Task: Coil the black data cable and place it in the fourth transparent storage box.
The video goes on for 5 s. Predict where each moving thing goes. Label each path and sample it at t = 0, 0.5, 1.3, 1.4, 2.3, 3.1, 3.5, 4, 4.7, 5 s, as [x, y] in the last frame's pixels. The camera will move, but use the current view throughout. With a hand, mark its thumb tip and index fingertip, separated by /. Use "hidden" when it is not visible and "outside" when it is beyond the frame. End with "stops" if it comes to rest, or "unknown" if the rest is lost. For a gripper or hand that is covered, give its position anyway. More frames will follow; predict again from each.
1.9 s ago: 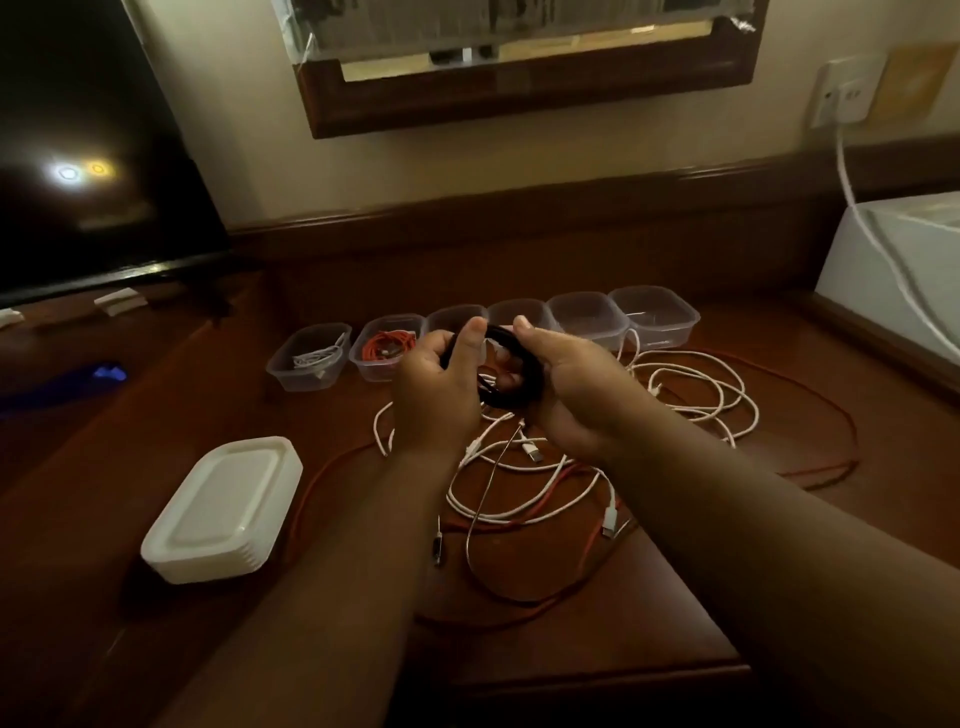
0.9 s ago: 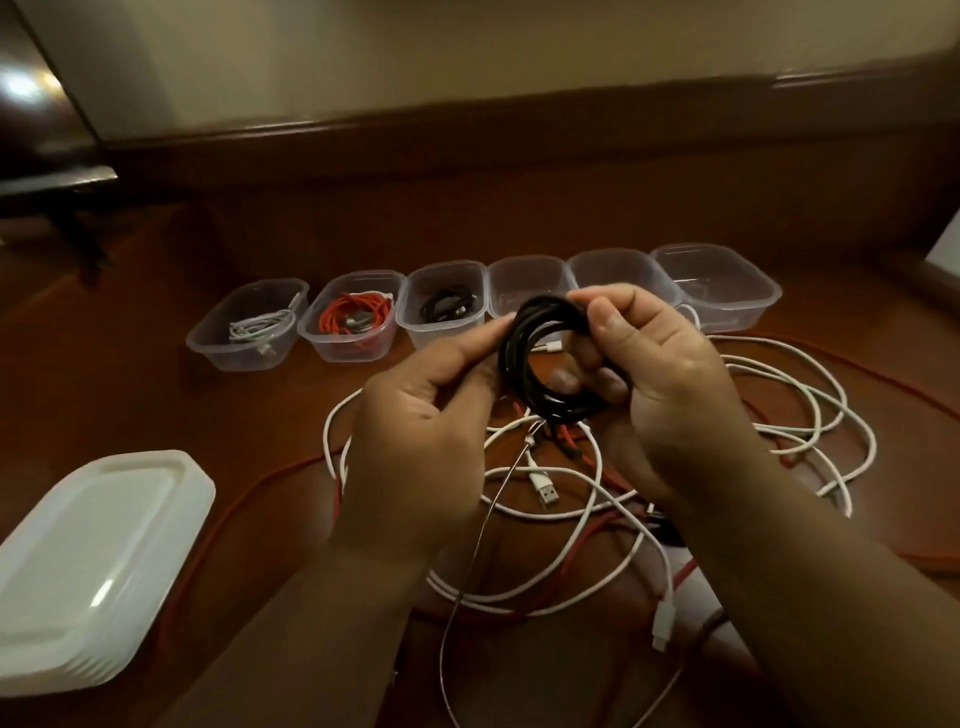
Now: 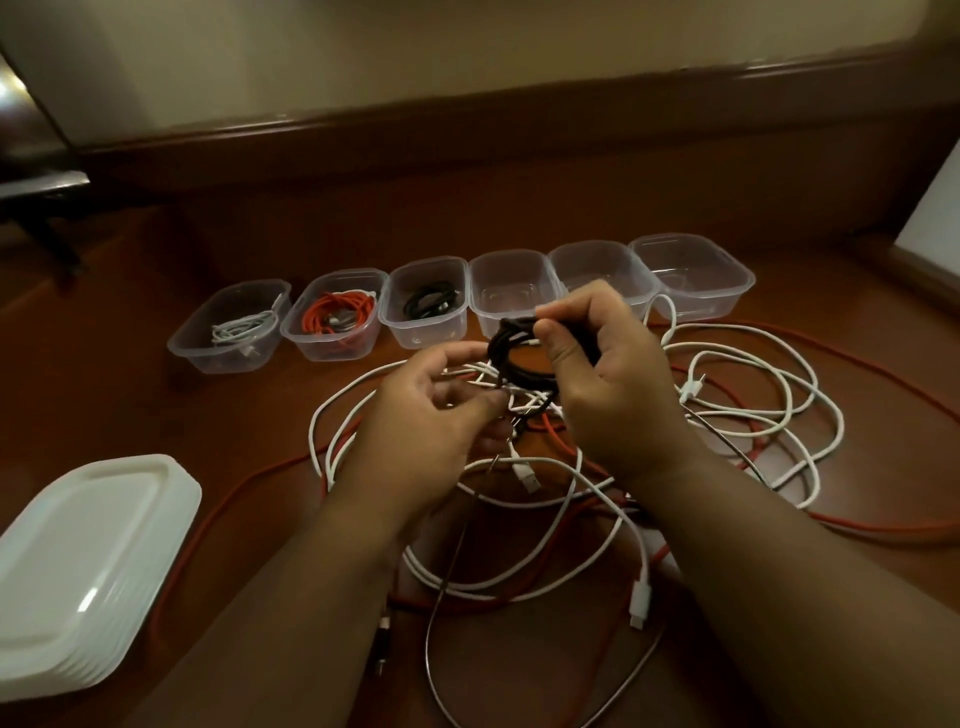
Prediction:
black data cable: [537, 354] [531, 354] [529, 343] [507, 348] [488, 362] [482, 378] [479, 398] [489, 381] [433, 285] [428, 303]
left hand: [498, 395]/[496, 347] [516, 384]/[532, 394] [479, 364]/[503, 357] [465, 360]/[492, 353] [468, 364]/[454, 338] [452, 366]/[462, 338] [456, 364]/[467, 344] [464, 362]/[480, 333] [432, 349]/[420, 308] [432, 351]/[418, 308]
right hand: [537, 324]/[534, 315] [539, 322]/[537, 313] [558, 319]/[551, 307] [535, 336]/[537, 318] [516, 351]/[526, 322] [513, 364]/[519, 334] [495, 384]/[491, 395] [498, 350]/[491, 353] [440, 257]/[443, 260] [424, 291]/[430, 280]

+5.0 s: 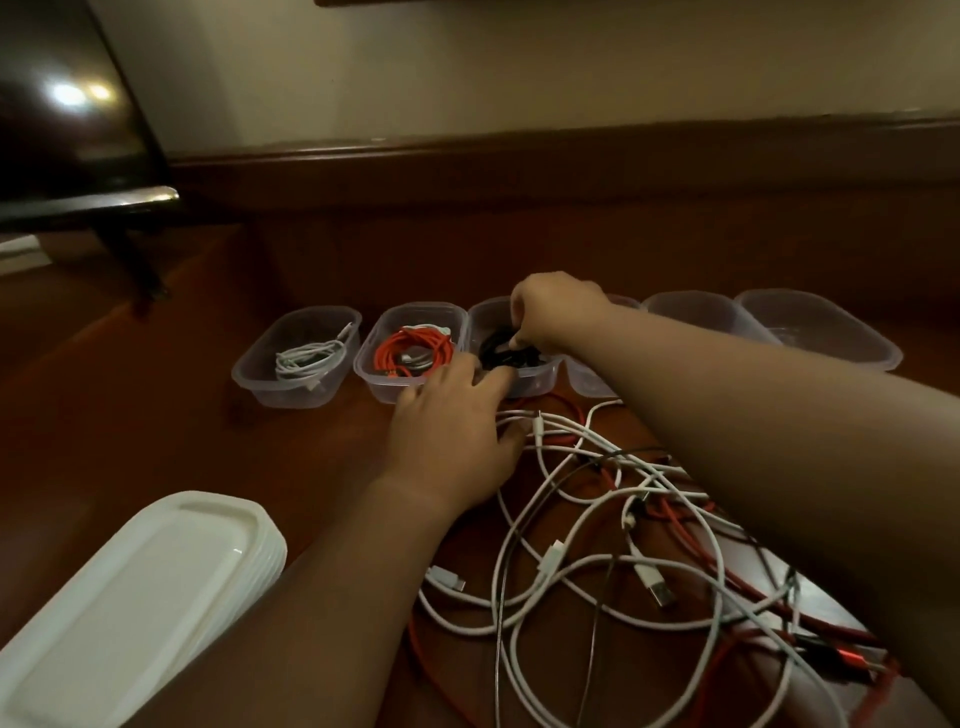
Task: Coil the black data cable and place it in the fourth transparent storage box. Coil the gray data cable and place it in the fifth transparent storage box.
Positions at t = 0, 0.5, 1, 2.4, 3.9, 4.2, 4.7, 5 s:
gray metallic data cable: [600, 600] [600, 600] [559, 697] outside outside hidden outside outside
left hand: [528, 411]/[512, 359] [522, 440]/[498, 438] [492, 585]/[489, 600] unknown
right hand: [510, 336]/[516, 325] [557, 400]/[562, 401] outside/[685, 673] outside outside unknown

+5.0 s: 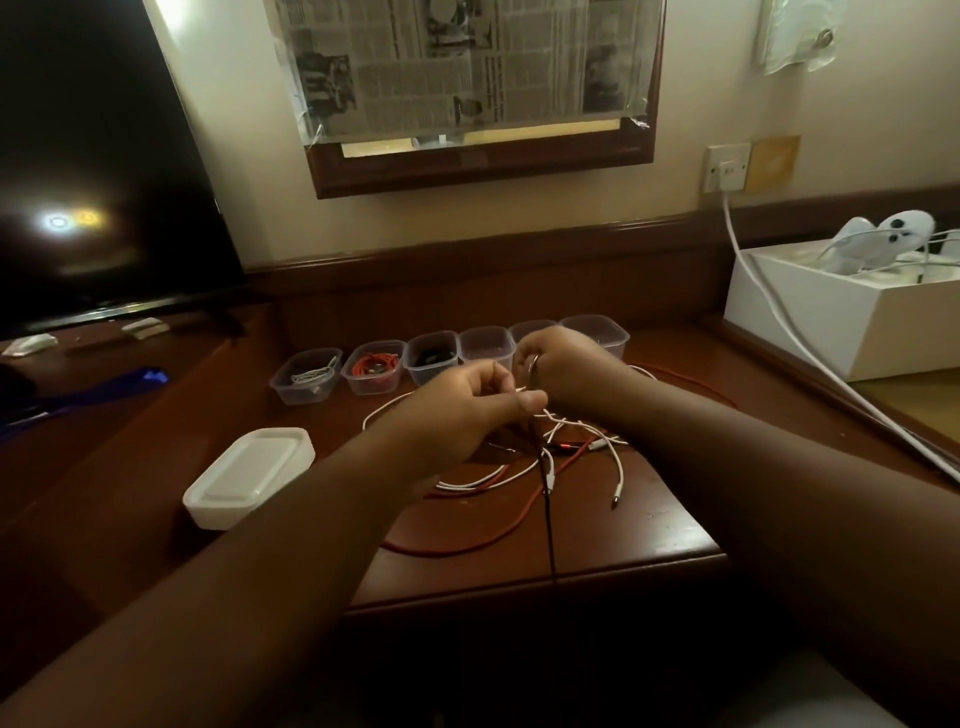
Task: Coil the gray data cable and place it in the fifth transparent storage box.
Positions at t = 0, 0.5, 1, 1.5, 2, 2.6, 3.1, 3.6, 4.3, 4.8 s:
gray metallic data cable: [534, 413] [490, 400] [478, 406] [528, 361] [497, 425] [520, 369] [555, 321] [463, 433] [456, 454] [484, 428]
left hand: [543, 400]/[528, 407] [488, 383]/[506, 408] [475, 406]/[477, 415] [506, 435]/[535, 442] [487, 385]/[483, 401] [483, 418]/[500, 425] [510, 421]/[536, 446] [486, 452]/[480, 417] [455, 373]/[496, 421] [491, 368]/[509, 413]
right hand: [522, 372]/[513, 379] [496, 333]/[518, 370] [483, 389]/[508, 439] [503, 335]/[469, 344] [485, 360]/[497, 465] [454, 408]/[514, 422] [586, 246]/[538, 321] [455, 386]/[476, 469] [454, 354]/[492, 443] [466, 378]/[477, 436]

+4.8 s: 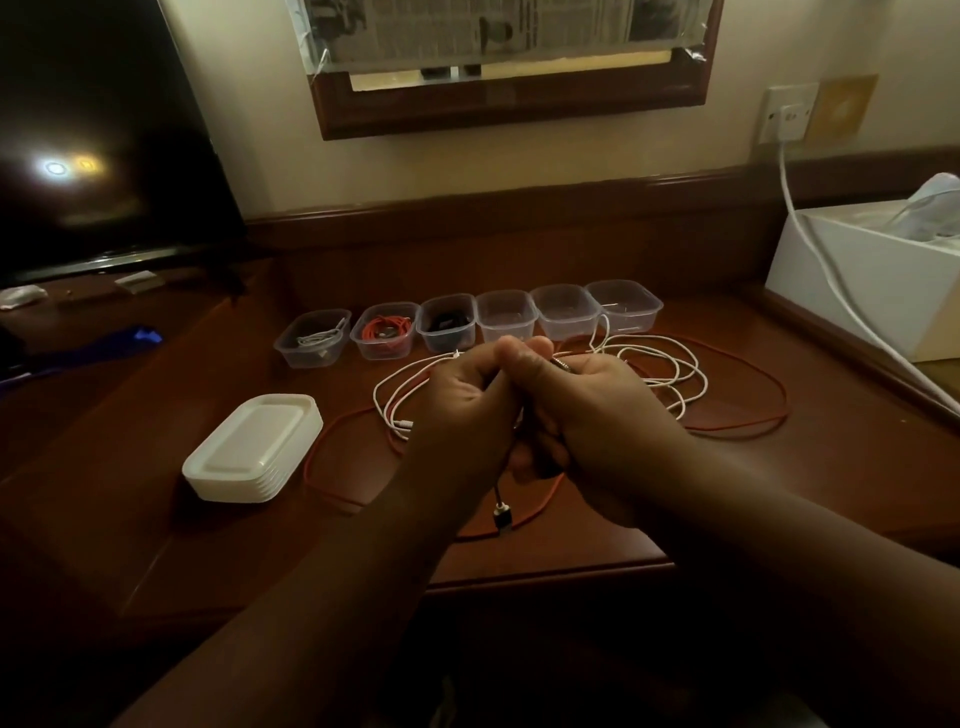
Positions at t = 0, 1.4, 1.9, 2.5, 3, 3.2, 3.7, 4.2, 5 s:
gray metallic data cable: [525, 413] [526, 336] [525, 340] [535, 325] [548, 316] [541, 315] [516, 324] [511, 331] [524, 313]
left hand: [535, 341]/[552, 395] [498, 322]/[507, 313] [519, 337]/[529, 340] [495, 330]/[494, 310] [515, 335]/[518, 335] [510, 329]/[519, 339] [504, 337]/[513, 329] [501, 361]/[511, 328] [510, 342]/[511, 343]
right hand: [508, 353]/[515, 421] [544, 310]/[540, 333] [541, 315]/[534, 340] [550, 304]/[543, 327] [574, 292]/[569, 312] [570, 297]/[561, 313] [533, 316]/[519, 335] [525, 325]/[517, 331] [544, 316]/[534, 322]

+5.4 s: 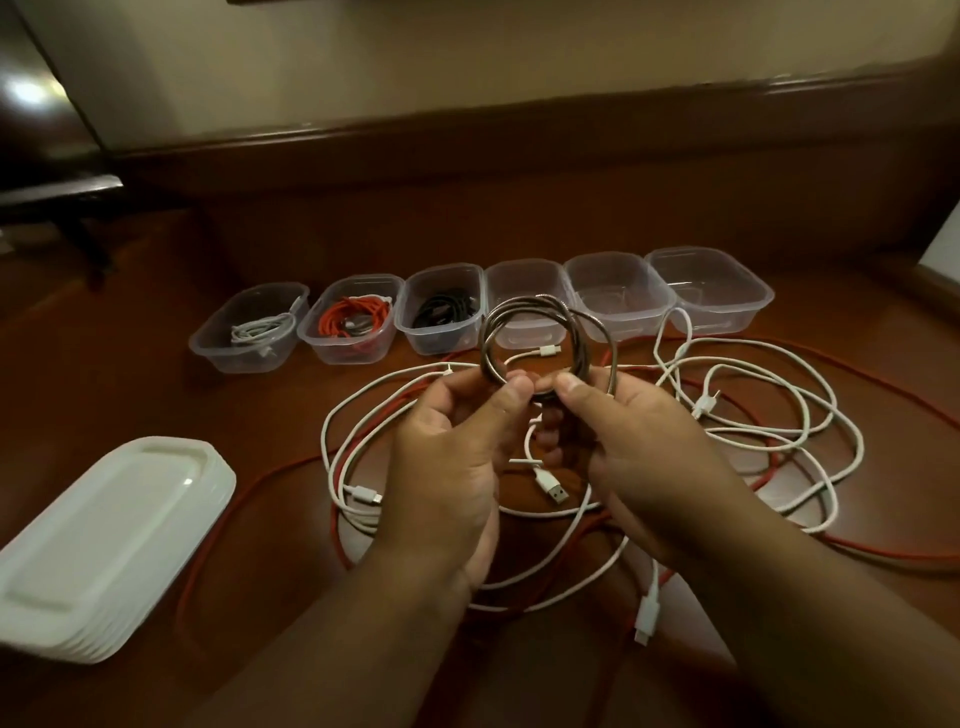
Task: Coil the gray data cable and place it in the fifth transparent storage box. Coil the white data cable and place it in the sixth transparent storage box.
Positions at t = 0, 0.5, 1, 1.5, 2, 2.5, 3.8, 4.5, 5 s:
gray metallic data cable: [540, 347] [538, 374] [530, 391] [527, 392] [535, 418] [519, 333] [527, 305] stops
white data cable: [547, 555] [547, 555] [547, 555] [547, 555] [547, 555] [547, 555] [547, 555] [634, 592] [848, 438]
left hand: [523, 382]/[515, 360] [530, 408]/[506, 369] [545, 422]/[549, 365] [540, 419]/[504, 328] [506, 385]/[522, 364] [482, 306]/[492, 289] [502, 377]/[488, 358] [527, 544]/[520, 443] [509, 455]/[499, 514]
right hand: [557, 379]/[528, 390] [552, 390]/[534, 396] [556, 394]/[534, 384] [541, 401]/[532, 341] [572, 369]/[551, 371] [549, 309]/[544, 302] [533, 318]/[536, 320] [637, 488]/[641, 492] outside/[847, 250]

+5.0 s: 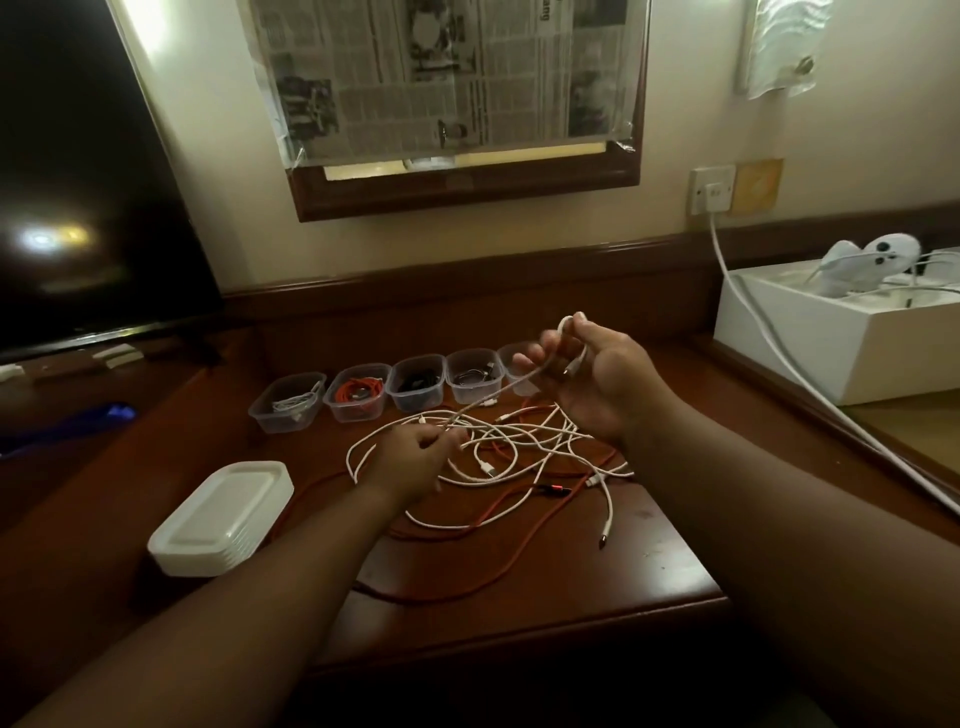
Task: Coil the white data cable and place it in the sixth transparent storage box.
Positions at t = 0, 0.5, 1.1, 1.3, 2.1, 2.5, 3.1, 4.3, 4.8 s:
white data cable: [533, 372] [500, 384] [562, 358] [526, 370] [482, 323] [468, 328] [485, 356] [450, 626] [404, 610]
left hand: [457, 428]/[455, 458] [484, 363]/[484, 373] [467, 421]/[468, 423] [466, 379]/[461, 372] [373, 349]/[365, 353] [408, 302]/[408, 314] [482, 395]/[478, 401] [513, 464]/[525, 475] [434, 390]/[451, 419]
right hand: [573, 318]/[541, 328] [482, 422]/[488, 421] [547, 329]/[535, 346] [506, 392]/[513, 392] [517, 352]/[503, 361] [477, 377]/[469, 403] [518, 384]/[495, 404] [466, 347]/[491, 399] [487, 417]/[514, 447]

